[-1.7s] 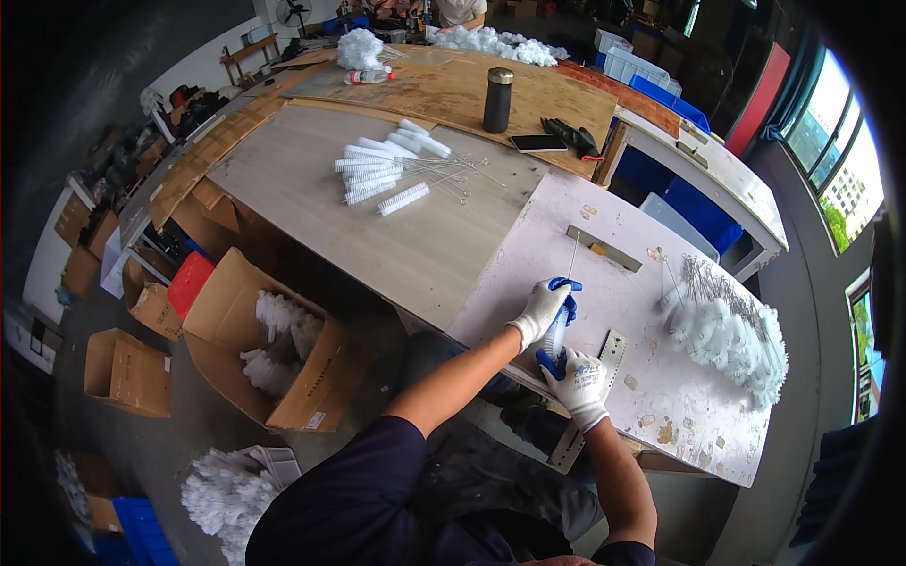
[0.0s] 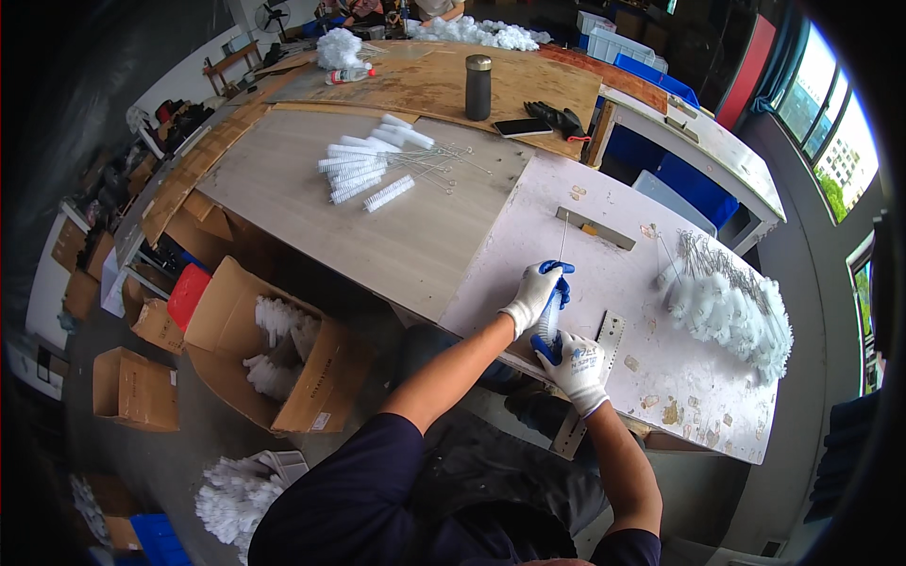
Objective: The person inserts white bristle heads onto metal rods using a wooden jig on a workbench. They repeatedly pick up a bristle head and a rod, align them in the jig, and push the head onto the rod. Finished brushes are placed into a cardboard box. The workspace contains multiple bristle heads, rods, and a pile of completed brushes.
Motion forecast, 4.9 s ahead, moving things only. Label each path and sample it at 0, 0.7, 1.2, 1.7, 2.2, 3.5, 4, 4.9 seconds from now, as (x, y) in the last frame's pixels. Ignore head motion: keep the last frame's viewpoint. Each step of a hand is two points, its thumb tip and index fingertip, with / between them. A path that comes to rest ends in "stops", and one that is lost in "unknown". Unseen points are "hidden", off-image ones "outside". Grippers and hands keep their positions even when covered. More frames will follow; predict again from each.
white bristle brush with wire handle: (551, 306) (551, 306) (552, 305) (541, 306) (544, 309) (534, 298) (539, 303) (543, 307)
white bristle brush with wire handle: (398, 188) (398, 188) (398, 188) (398, 188) (394, 198) (505, 287) (513, 287) (513, 294)
left hand: (561, 269)/(573, 271) (561, 269)/(573, 271) (562, 270)/(573, 270) (481, 215)/(474, 203) (424, 195)/(423, 190) (516, 252)/(514, 248) (524, 258)/(518, 256) (526, 258)/(520, 254)

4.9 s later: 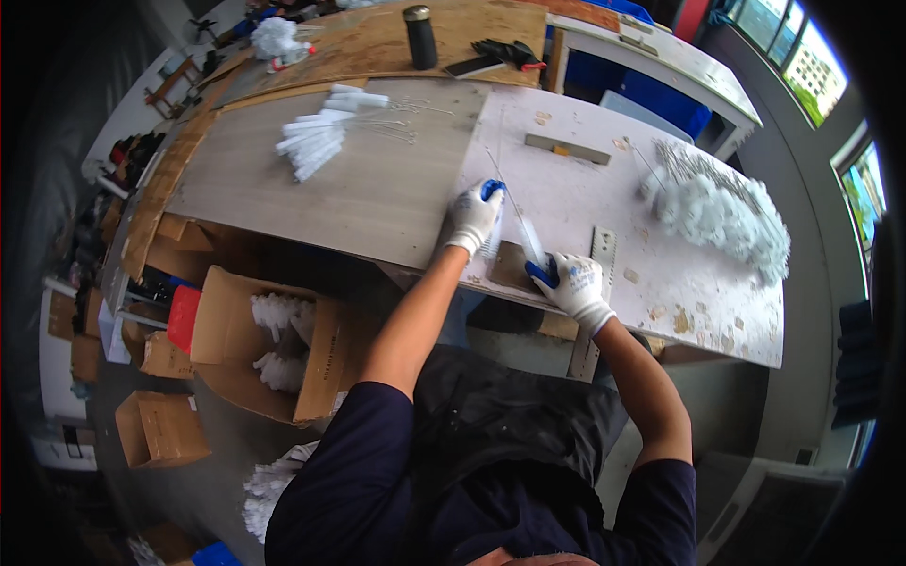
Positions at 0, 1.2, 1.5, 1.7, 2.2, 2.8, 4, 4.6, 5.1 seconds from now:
white bristle brush with wire handle: (528, 233) (541, 209) (568, 209) (572, 210) (560, 219) (563, 219) (662, 178) hidden hidden
white bristle brush with wire handle: (495, 226) (484, 215) (489, 214) (488, 215) (487, 215) (489, 214) (485, 219) (490, 215) (478, 208)
left hand: (501, 188)/(495, 186) (480, 184)/(480, 179) (487, 182)/(485, 177) (486, 184)/(484, 178) (492, 183)/(485, 179) (493, 184)/(486, 180) (477, 186)/(482, 181) (497, 185)/(490, 181) (503, 183)/(496, 181)
right hand: (532, 273)/(553, 269) (544, 257)/(565, 259) (568, 252)/(589, 258) (570, 251)/(590, 257) (565, 259)/(585, 258) (568, 262)/(585, 257) (648, 255)/(657, 249) (533, 276)/(538, 249) (540, 272)/(543, 248)

